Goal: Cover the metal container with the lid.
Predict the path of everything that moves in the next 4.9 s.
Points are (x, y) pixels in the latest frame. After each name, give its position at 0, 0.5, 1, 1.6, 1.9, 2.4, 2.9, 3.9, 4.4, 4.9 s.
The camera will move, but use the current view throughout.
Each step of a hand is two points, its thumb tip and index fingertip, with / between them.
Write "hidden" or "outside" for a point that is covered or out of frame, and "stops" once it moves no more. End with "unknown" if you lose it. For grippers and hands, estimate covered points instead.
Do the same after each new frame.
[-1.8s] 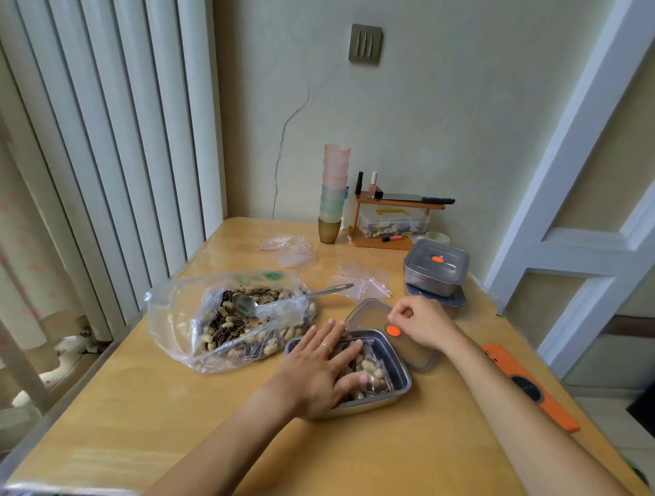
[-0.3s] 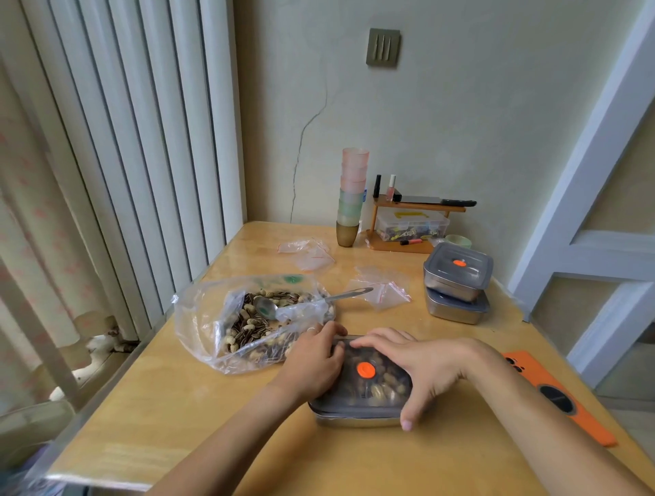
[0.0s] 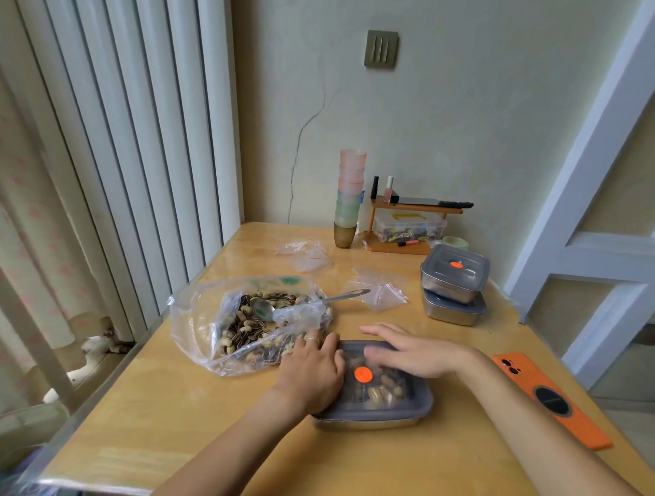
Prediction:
rectangular metal container: (370, 409) (373, 414) (372, 408) (363, 395) (354, 352) (323, 260) (304, 272) (274, 254) (307, 270) (308, 270)
gray lid with orange valve: (368, 381) (367, 382) (366, 379) (362, 380) (353, 338) (324, 244) (292, 256) (262, 242) (295, 254) (299, 257)
crumpled clear plastic bag: (305, 254) (305, 254) (305, 254) (305, 254) (305, 254) (305, 254) (305, 254) (314, 270) (361, 291) (354, 282)
left hand: (339, 349)/(332, 339) (349, 345)/(329, 340) (333, 344)/(311, 358) (308, 329)/(323, 349) (301, 286)/(312, 307) (263, 272)/(284, 290) (294, 271)/(286, 224) (271, 264)/(272, 227) (302, 275)/(310, 242) (292, 266)/(297, 254)
right hand: (362, 352)/(358, 328) (362, 335)/(371, 344) (389, 331)/(400, 358) (402, 332)/(391, 347) (400, 298)/(385, 312) (361, 251)/(350, 257) (312, 240)/(308, 242) (313, 278)/(310, 265) (359, 303)/(354, 296) (357, 256)/(342, 257)

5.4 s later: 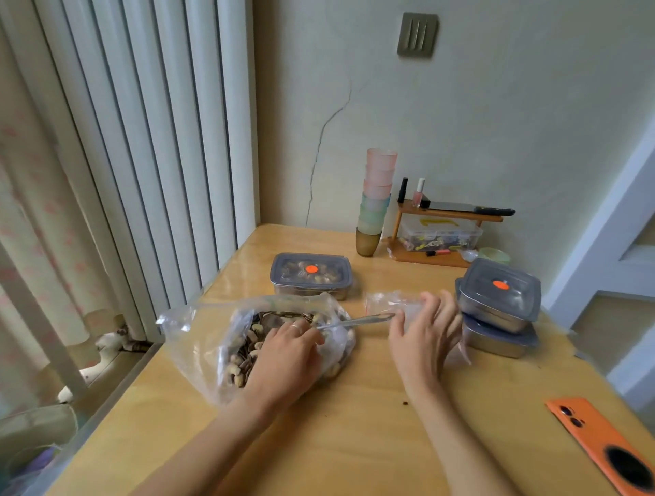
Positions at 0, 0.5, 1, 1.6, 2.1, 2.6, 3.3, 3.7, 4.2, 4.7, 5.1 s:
small clear zip bag: hidden (426, 317) (395, 305) (319, 341) (325, 334) (330, 352) (308, 339) (313, 337) (319, 334) (314, 330) (314, 329)
pile of clear zip bags with red strips: (435, 325) (416, 322) (416, 321) (415, 320) (415, 320) (414, 318) (412, 324) stops
left hand: (312, 348)/(319, 347) (308, 356)/(315, 348) (304, 344)/(313, 341) (303, 326)/(296, 352) (320, 347)/(301, 321) (305, 342)/(302, 323) (304, 338)/(312, 335) (308, 337)/(313, 335) (312, 342)/(317, 339) (306, 337)/(311, 344) (314, 338)/(313, 346)
right hand: (404, 314)/(422, 300) (445, 317)/(446, 297) (416, 297)/(407, 293) (338, 319)/(336, 320) (334, 327)/(338, 335) (413, 329)/(432, 317) (312, 345)/(313, 339) (325, 339)/(324, 325) (321, 343)/(325, 351) (322, 343)/(327, 351) (324, 342)/(311, 339)

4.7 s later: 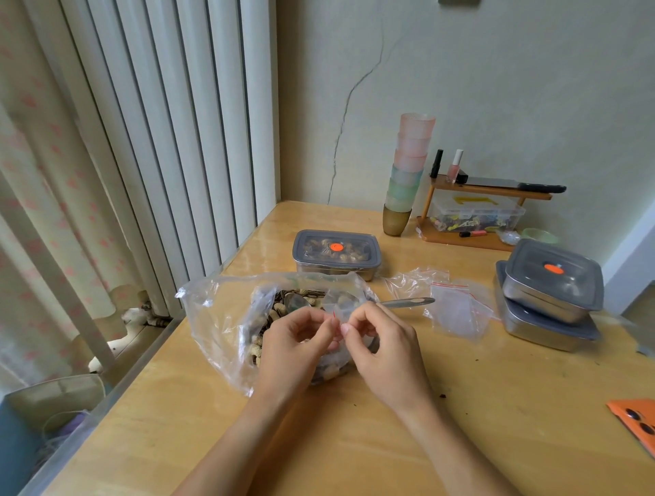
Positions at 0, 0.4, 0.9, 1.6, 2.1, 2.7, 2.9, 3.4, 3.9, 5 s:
small clear zip bag: (343, 312) (343, 310) (342, 326) (324, 319) (330, 327) (325, 319) (326, 328) (324, 330) (295, 315) (300, 319)
left hand: (334, 319)/(339, 327) (343, 320)/(342, 329) (340, 334)/(327, 347) (318, 330)/(306, 339) (329, 330)/(319, 342) (336, 337)/(317, 304) (341, 344)/(335, 296) (327, 340)/(322, 324) (307, 319)/(292, 314) (313, 322)/(299, 317)
right hand: (351, 326)/(358, 335) (354, 325)/(339, 322) (365, 319)/(362, 325) (340, 331)/(337, 333) (349, 347)/(318, 326) (353, 358)/(320, 320) (352, 365)/(315, 341) (355, 352)/(319, 330) (415, 318)/(414, 317) (453, 310)/(438, 311)

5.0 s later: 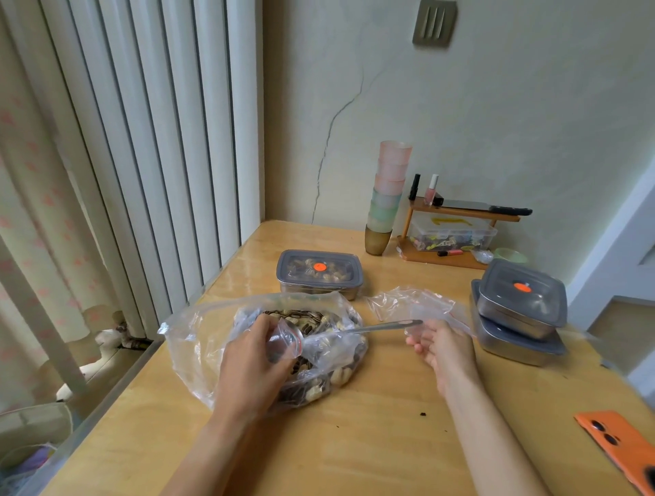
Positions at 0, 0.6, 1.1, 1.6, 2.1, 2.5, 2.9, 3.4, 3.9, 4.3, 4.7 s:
large plastic bag of nuts and seeds: (271, 346) (271, 346) (271, 346) (271, 346) (286, 337) (286, 336) (283, 346) (288, 347) (280, 348) stops
long metal spoon: (358, 329) (358, 326) (358, 328) (317, 281) (344, 264) (348, 274) (359, 273) (346, 281) (335, 280) (312, 291) (321, 305)
small clear zip bag: (283, 341) (284, 343) (286, 341) (282, 342) (326, 373) (304, 351) (257, 335) (259, 332) (244, 328) stops
left hand: (297, 343)/(282, 339) (295, 344)/(282, 338) (298, 343)/(281, 341) (291, 342)/(276, 340) (342, 379)/(333, 365) (321, 347)/(314, 339) (259, 334)/(249, 330) (269, 337)/(260, 335) (242, 343)/(240, 326) (252, 337)/(247, 336) (260, 328)/(243, 319)
right hand: (431, 328)/(418, 330) (388, 323)/(379, 338) (387, 316)/(378, 324) (341, 262)/(333, 278) (352, 245)/(360, 265) (337, 251)/(346, 267) (354, 242)/(362, 270) (356, 244)/(357, 276) (352, 246)/(345, 269) (319, 254)/(323, 283) (345, 269)/(336, 289)

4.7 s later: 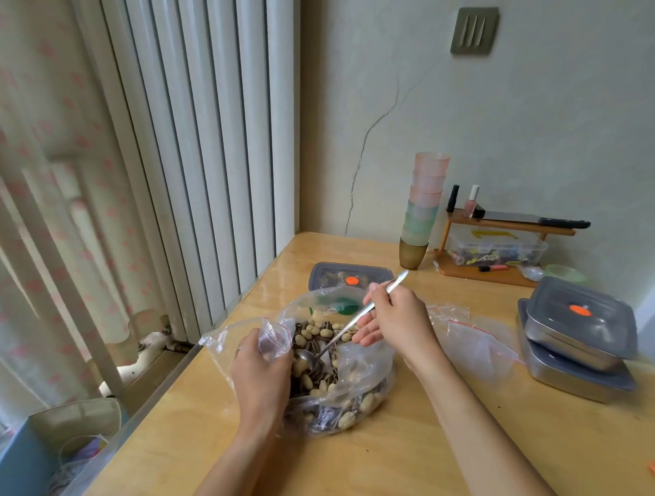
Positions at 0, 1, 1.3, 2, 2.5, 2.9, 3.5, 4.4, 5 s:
long metal spoon: (351, 323) (399, 295) (394, 294) (356, 288) (331, 290) (335, 283) (360, 277) (339, 301) (324, 310)
small clear zip bag: (274, 341) (320, 342) (319, 346) (314, 340) (311, 338) (305, 333) (291, 327) (279, 331) (279, 321)
left hand: (291, 342)/(274, 331) (320, 345)/(311, 335) (336, 351)/(322, 327) (350, 343)/(312, 316) (344, 337)/(306, 326) (335, 327)/(301, 342) (321, 320)/(305, 329) (281, 337)/(274, 342) (285, 325)/(277, 334)
right hand: (377, 285)/(368, 305) (439, 254)/(424, 275) (430, 251)/(417, 274) (359, 252)/(361, 272) (335, 264)/(342, 273) (346, 255)/(349, 265) (374, 242)/(377, 269) (349, 270)/(350, 282) (333, 280)/(337, 296)

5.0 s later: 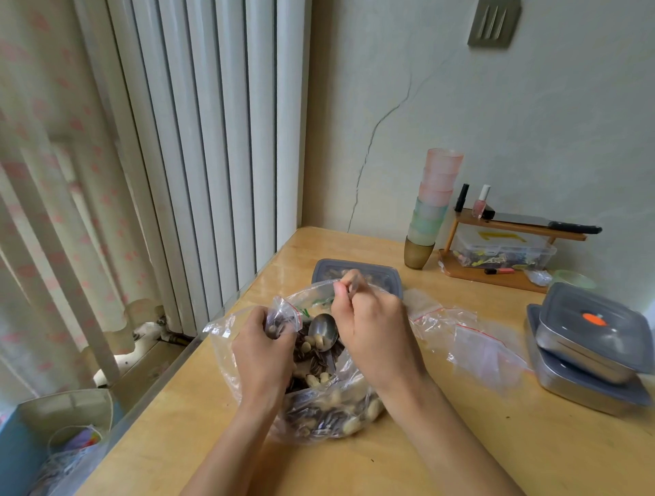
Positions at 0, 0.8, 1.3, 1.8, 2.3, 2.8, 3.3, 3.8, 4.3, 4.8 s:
long metal spoon: (333, 312) (331, 321) (330, 322) (366, 319) (375, 323) (412, 300) (395, 287) (337, 296) (353, 286) (358, 277)
small clear zip bag: (281, 320) (280, 319) (278, 319) (277, 320) (278, 322) (321, 342) (319, 342) (314, 339) stops
left hand: (288, 324)/(280, 334) (289, 320)/(281, 331) (287, 318)/(281, 325) (286, 319)/(279, 328) (285, 315)/(282, 326) (340, 350)/(326, 332) (356, 347)/(328, 348) (346, 335)/(316, 345) (342, 329)/(316, 335) (341, 333)/(321, 330)
right hand: (344, 280)/(346, 297) (341, 280)/(340, 297) (338, 282)/(343, 309) (386, 271)/(378, 301) (410, 272)/(397, 297) (468, 251)/(447, 271) (432, 235)/(417, 263) (347, 262)/(351, 273) (373, 249)/(368, 261) (383, 245)/(375, 257)

